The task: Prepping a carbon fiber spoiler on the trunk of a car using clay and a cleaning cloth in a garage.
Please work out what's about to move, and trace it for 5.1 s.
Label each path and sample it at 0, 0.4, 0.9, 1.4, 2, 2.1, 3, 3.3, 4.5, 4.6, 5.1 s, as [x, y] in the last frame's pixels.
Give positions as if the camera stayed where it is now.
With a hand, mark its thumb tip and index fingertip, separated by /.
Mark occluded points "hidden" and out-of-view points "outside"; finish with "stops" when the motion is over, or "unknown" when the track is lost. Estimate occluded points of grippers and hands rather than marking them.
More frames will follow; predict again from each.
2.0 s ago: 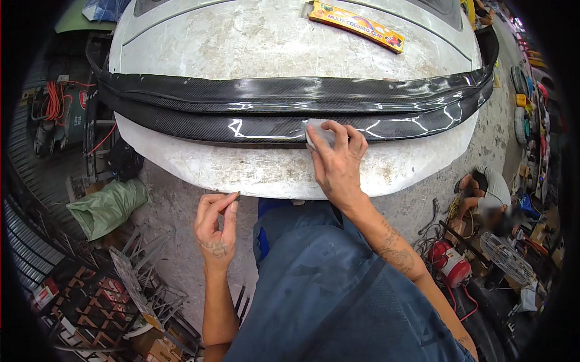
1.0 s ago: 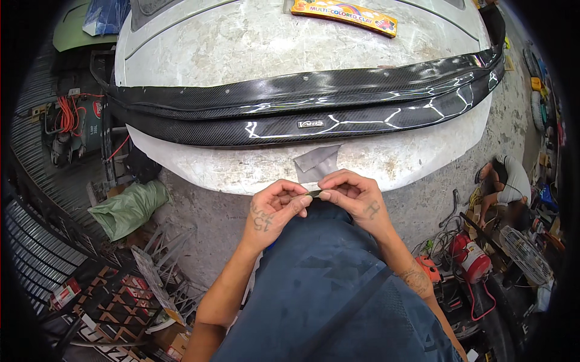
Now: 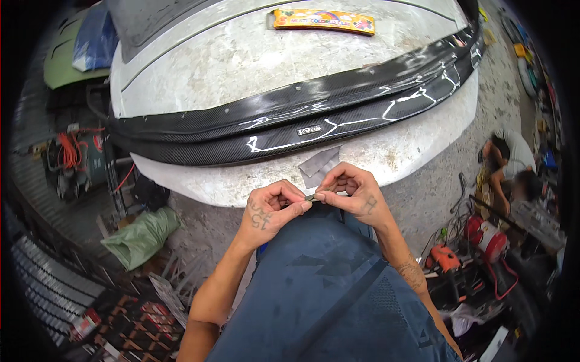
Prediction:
small folded green piece: [310, 197] [294, 202] [289, 182] [292, 195] [302, 140] [300, 139] [301, 140] [300, 136] hidden hidden hidden
left hand: [307, 204]/[303, 201] [289, 206]/[292, 201] [283, 189]/[284, 180] [289, 198]/[288, 192] [292, 149]/[298, 136] [291, 151]/[299, 138] [282, 153]/[300, 142] [288, 145]/[298, 135] [292, 143]/[299, 139] stops
right hand: [321, 196]/[324, 191] [300, 204]/[302, 197] [297, 187]/[296, 181] [297, 195]/[297, 192] [324, 126]/[312, 145] [319, 123]/[312, 144] [315, 123]/[311, 140] stops

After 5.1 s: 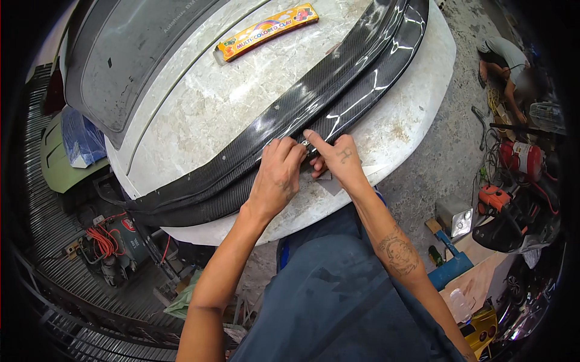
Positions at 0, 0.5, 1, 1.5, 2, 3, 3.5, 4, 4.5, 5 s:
small folded green piece: hidden hidden hidden hidden [274, 173] [281, 160] [299, 159] [299, 162] [299, 159] [281, 177]
left hand: [296, 163]/[302, 156] [293, 159]/[297, 153] [292, 163]/[299, 156] [292, 162]/[301, 155] [271, 180]/[265, 172] [281, 169]/[274, 160] [298, 166]/[294, 153] [295, 168]/[299, 160] [297, 164]/[300, 156] [299, 163]/[302, 156]
right hand: [305, 133]/[311, 156] [305, 134]/[312, 156] [306, 133]/[312, 156] [306, 133]/[313, 157] [311, 135]/[318, 160] [325, 160]/[323, 165] [309, 132]/[313, 157] stops

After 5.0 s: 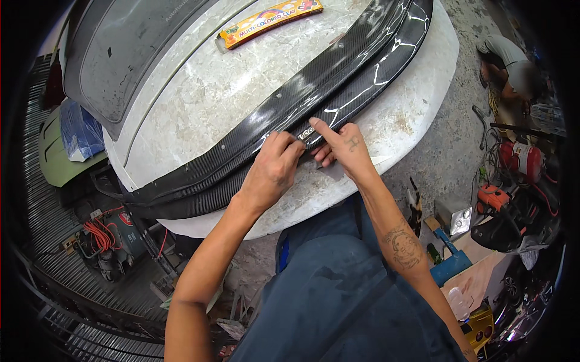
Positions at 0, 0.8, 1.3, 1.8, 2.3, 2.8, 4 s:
gray cleaning cloth: [332, 169] [336, 121] [296, 147] [346, 177] [302, 141] [334, 174] [334, 165]
small folded green piece: [283, 164] [253, 194] [234, 200] [255, 196] [275, 238] [301, 229] [296, 212]
left hand: [301, 150]/[305, 143] [250, 200]/[248, 194] [231, 206]/[230, 201] [253, 203]/[250, 197] [277, 245]/[273, 241] [302, 236]/[297, 232] [294, 220]/[291, 216]
right hand: [312, 119]/[315, 141] [348, 123]/[348, 113] [307, 161]/[303, 150] [338, 182]/[341, 175] [316, 158]/[294, 142] [353, 189]/[344, 181] [360, 186]/[349, 176]

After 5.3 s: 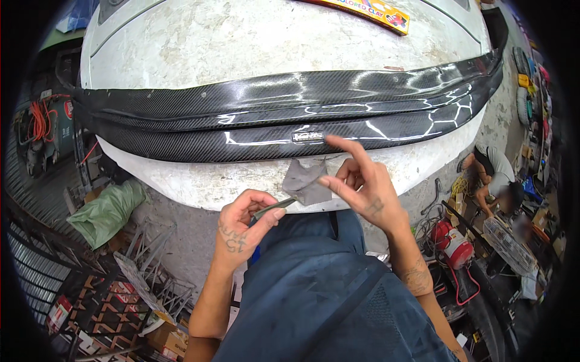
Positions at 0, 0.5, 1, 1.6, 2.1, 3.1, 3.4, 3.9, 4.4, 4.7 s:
small folded green piece: [275, 206] [257, 197] [257, 191] [314, 194] [324, 193] [304, 197] [297, 210] [295, 196] [282, 138] [280, 136]
left hand: [281, 214]/[277, 204] [259, 204]/[255, 195] [260, 197]/[254, 189] [306, 209]/[305, 186] [325, 196]/[321, 184] [297, 201]/[295, 196] [289, 213]/[289, 211] [289, 199]/[288, 193] [280, 140]/[276, 141] [281, 139]/[275, 142]
right hand: [322, 184]/[328, 143] [304, 181]/[309, 134] [301, 202]/[305, 178] [329, 203]/[324, 192] [332, 206]/[327, 195] [309, 200]/[305, 190] [304, 210]/[299, 205] [305, 196]/[302, 195] [311, 135]/[296, 149] [300, 137]/[293, 146]

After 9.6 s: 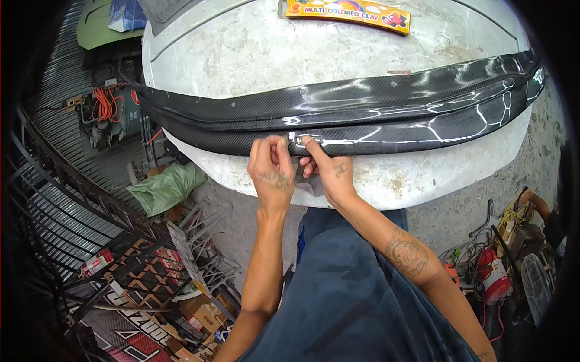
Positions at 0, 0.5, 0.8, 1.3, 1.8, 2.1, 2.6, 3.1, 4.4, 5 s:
gray cleaning cloth: [310, 186] [310, 186] [310, 186] [308, 174] [305, 133] [288, 144] [315, 132] [288, 199] [260, 204] [295, 180]
small folded green piece: [285, 140] [292, 142] [291, 142] [251, 182] [225, 167] [220, 171] [223, 173] [221, 179] [237, 189] [287, 191]
left hand: [284, 139]/[283, 140] [292, 140]/[291, 141] [290, 139]/[290, 140] [244, 172]/[245, 171] [222, 156]/[224, 157] [216, 160]/[219, 160] [219, 162]/[221, 163] [217, 169]/[219, 169] [238, 181]/[236, 179] [282, 194]/[283, 188]
right hand: [304, 140]/[303, 147] [306, 137]/[305, 147] [304, 140]/[304, 148] [309, 190]/[315, 173] [308, 150]/[312, 135] [295, 161]/[293, 149] [324, 153]/[325, 146] [292, 205]/[294, 194] [271, 208]/[270, 196] [290, 196]/[291, 189]

